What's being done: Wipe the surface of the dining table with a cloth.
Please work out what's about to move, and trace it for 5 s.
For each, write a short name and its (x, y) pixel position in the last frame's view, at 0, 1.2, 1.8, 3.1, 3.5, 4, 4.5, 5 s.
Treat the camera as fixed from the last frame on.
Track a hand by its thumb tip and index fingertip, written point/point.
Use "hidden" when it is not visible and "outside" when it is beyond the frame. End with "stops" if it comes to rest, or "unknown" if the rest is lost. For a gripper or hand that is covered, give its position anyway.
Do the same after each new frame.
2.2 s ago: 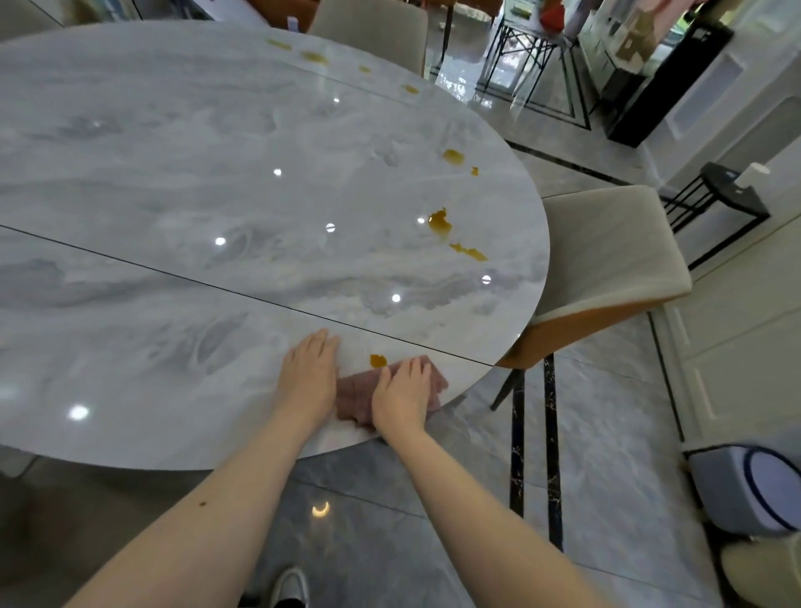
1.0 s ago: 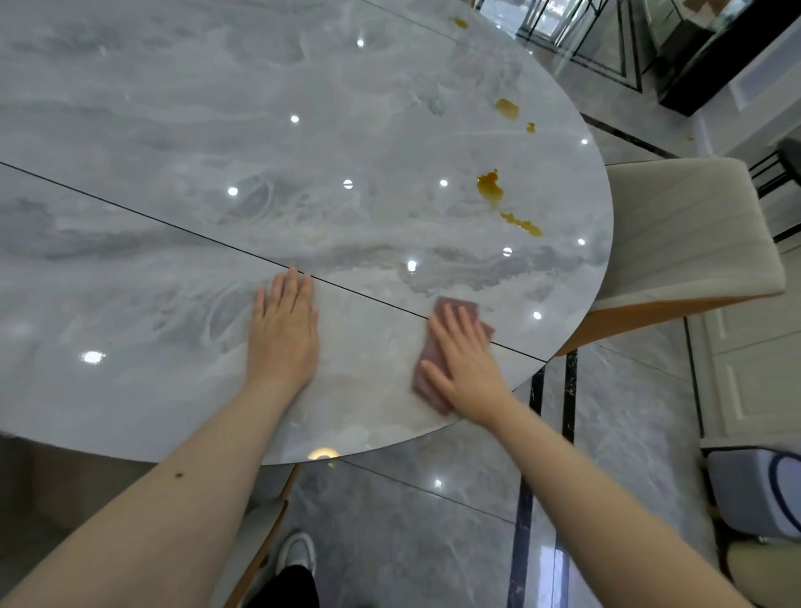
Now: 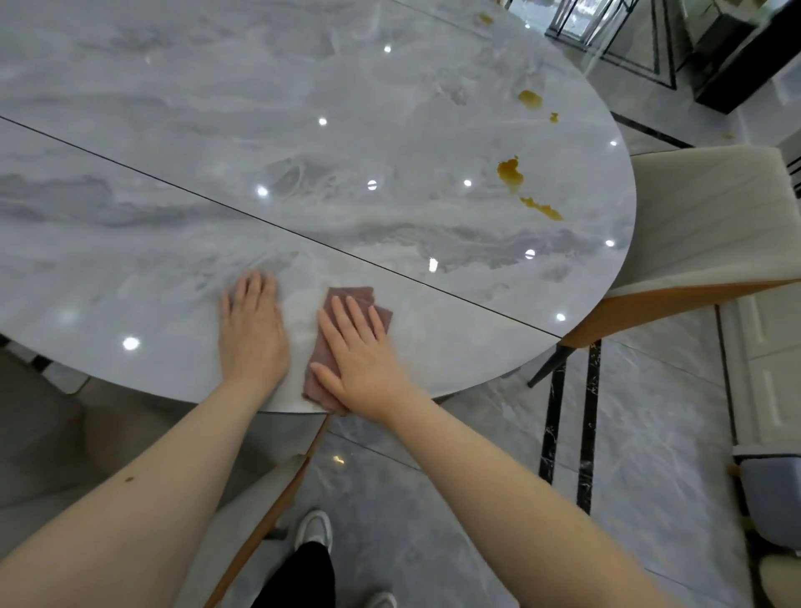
mauve cleaning cloth: (345, 349) (551, 268) (523, 193) (517, 216) (495, 203) (506, 206) (521, 207) (545, 223)
left hand: (272, 304)/(264, 274) (467, 240)/(464, 219) (466, 183)/(455, 160) (469, 170)/(451, 160) (466, 173)/(453, 159) (459, 209)/(446, 193) (467, 192)/(445, 182) (467, 192)/(444, 180)
right hand: (315, 361)/(325, 309) (555, 245)/(568, 236) (514, 177)/(536, 170) (506, 212)/(498, 187) (483, 196)/(484, 175) (493, 196)/(507, 171) (507, 195)/(521, 175) (534, 209)/(543, 190)

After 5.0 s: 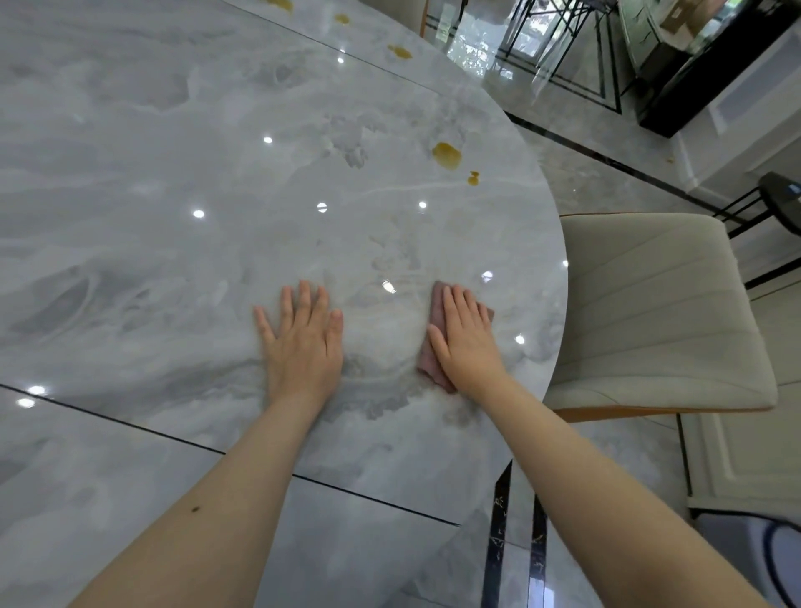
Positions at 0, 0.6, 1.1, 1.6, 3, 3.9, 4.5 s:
mauve cleaning cloth: (452, 335) (489, 319) (384, 292) (390, 303) (783, 352) outside outside
left hand: (335, 314)/(315, 284) (334, 274)/(325, 282) (332, 259)/(313, 244) (301, 351)/(283, 323) (736, 309)/(725, 298) outside (799, 152)/(788, 154)
right hand: (433, 322)/(451, 287) (474, 302)/(494, 276) (363, 285)/(375, 255) (367, 290)/(391, 257) outside/(767, 332) outside outside

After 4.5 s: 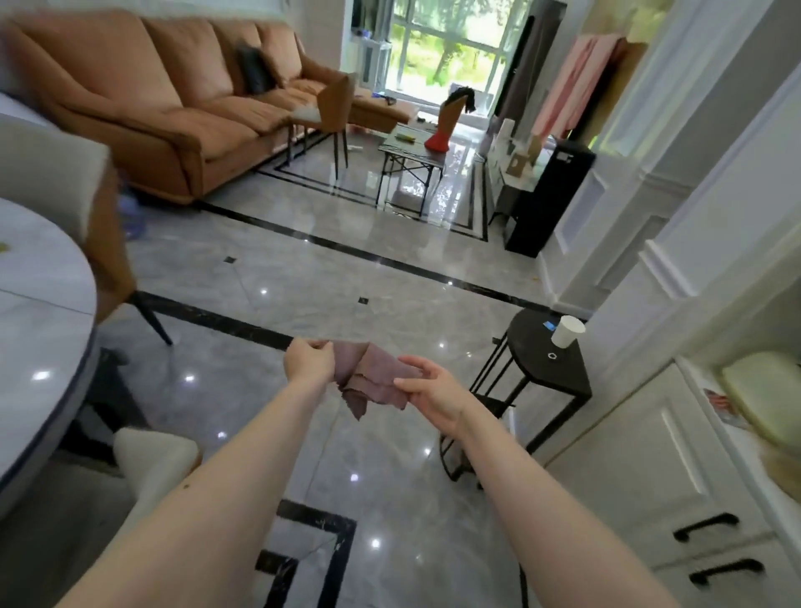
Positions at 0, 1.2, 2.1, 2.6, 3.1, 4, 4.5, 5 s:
mauve cleaning cloth: (369, 374) (250, 244) (31, 266) outside outside outside outside outside
left hand: (328, 343)/(324, 344) (252, 251)/(248, 249) outside outside outside outside outside outside
right hand: (394, 387)/(394, 361) (250, 226)/(246, 227) (35, 248)/(21, 238) outside outside outside outside outside

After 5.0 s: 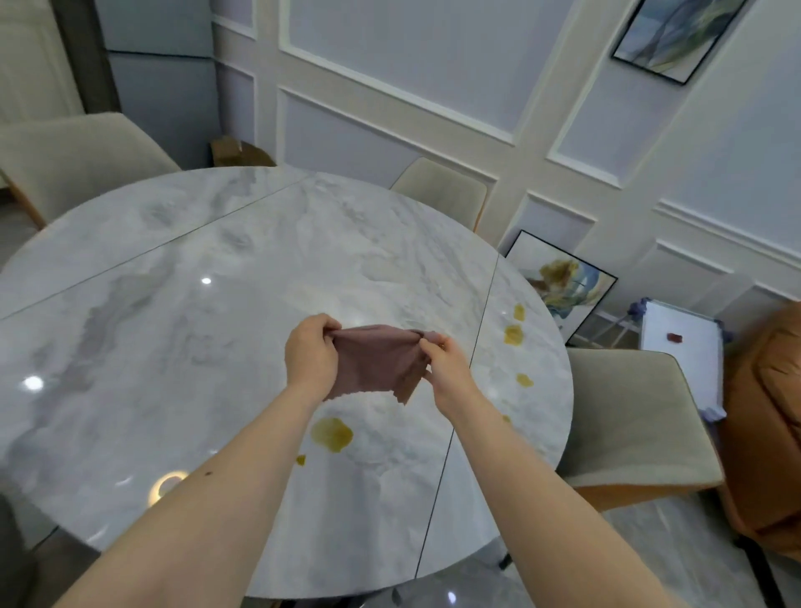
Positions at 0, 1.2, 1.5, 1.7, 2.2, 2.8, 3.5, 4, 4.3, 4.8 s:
mauve cleaning cloth: (377, 360) (317, 410) (328, 453) (336, 418) (358, 435) (341, 449) (351, 472) (339, 493) (367, 445) (460, 444)
left hand: (320, 340)/(337, 331) (238, 429)/(228, 410) (238, 425)/(229, 408) (239, 424)/(229, 406) (238, 423)/(230, 405) (197, 456)/(196, 428) (209, 462)/(198, 436) (259, 465)/(256, 447) (272, 459)/(265, 438) (383, 439)/(376, 418)
right hand: (421, 344)/(419, 339) (279, 401)/(305, 377) (296, 471)/(297, 433) (301, 421)/(315, 390) (326, 447)/(335, 409) (305, 466)/(319, 421) (315, 492)/(327, 443) (307, 521)/(311, 469) (337, 445)/(348, 414) (460, 463)/(463, 431)

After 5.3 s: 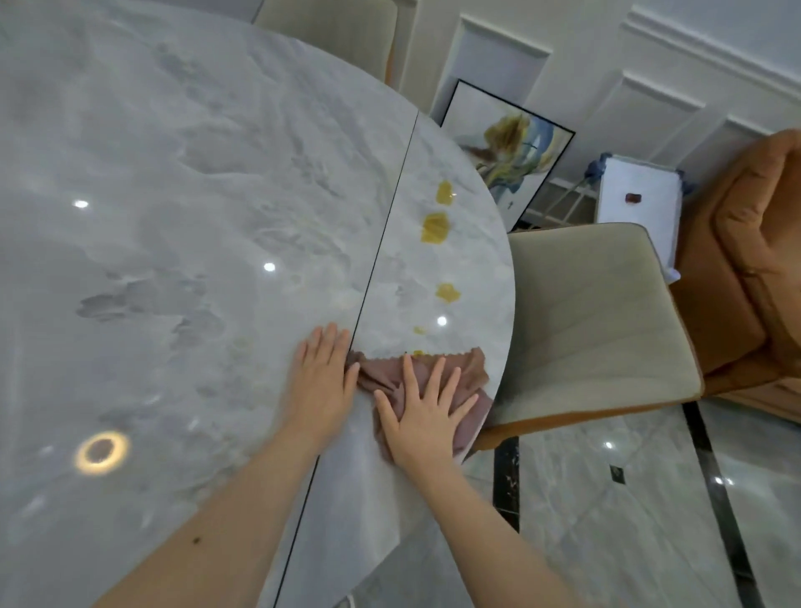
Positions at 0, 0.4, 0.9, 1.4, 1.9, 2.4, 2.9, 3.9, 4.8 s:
mauve cleaning cloth: (425, 395) (449, 313) (460, 321) (455, 290) (442, 303) (468, 257) (449, 190) (465, 216) (440, 161)
left hand: (355, 362)/(341, 341) (358, 335)/(343, 312) (359, 335)/(345, 308) (364, 278)/(351, 268) (366, 281)/(348, 275) (402, 234)/(385, 223) (392, 205)/(376, 197) (397, 192)/(388, 186) (399, 178)/(387, 173)
right hand: (377, 391)/(410, 353) (418, 305)/(431, 280) (430, 316)/(440, 290) (425, 287)/(433, 261) (422, 318)/(417, 283) (436, 252)/(449, 232) (427, 198)/(428, 174) (449, 207)/(450, 184) (423, 155)/(418, 144)

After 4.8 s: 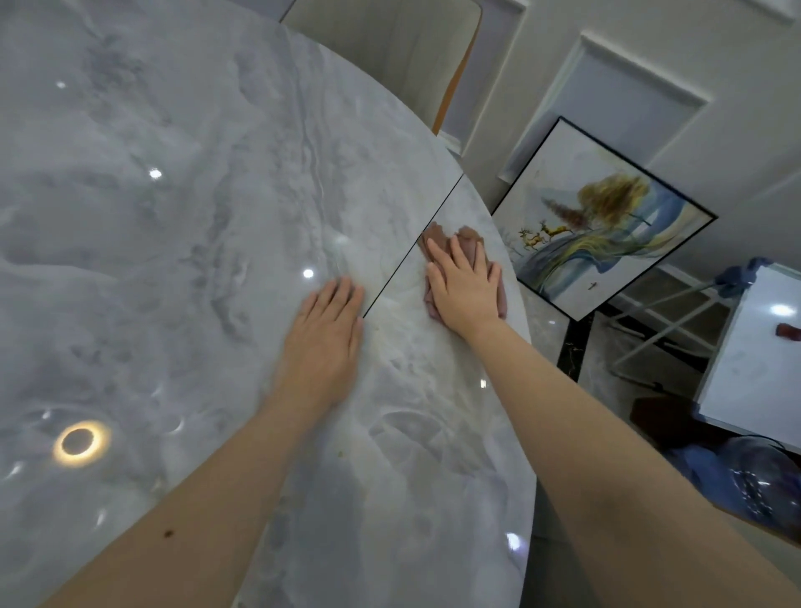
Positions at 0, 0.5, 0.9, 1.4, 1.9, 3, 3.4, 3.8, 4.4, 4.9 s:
mauve cleaning cloth: (462, 276) (448, 361) (339, 487) (327, 520) (495, 418) outside outside outside hidden hidden
left hand: (359, 317)/(355, 289) (323, 349)/(333, 319) (248, 431)/(261, 385) (229, 494)/(251, 426) (300, 471)/(305, 404) outside outside outside unknown
right hand: (433, 263)/(433, 240) (426, 366)/(411, 329) (292, 508)/(278, 453) (272, 542)/(264, 474) (465, 404)/(477, 366) outside outside outside unknown

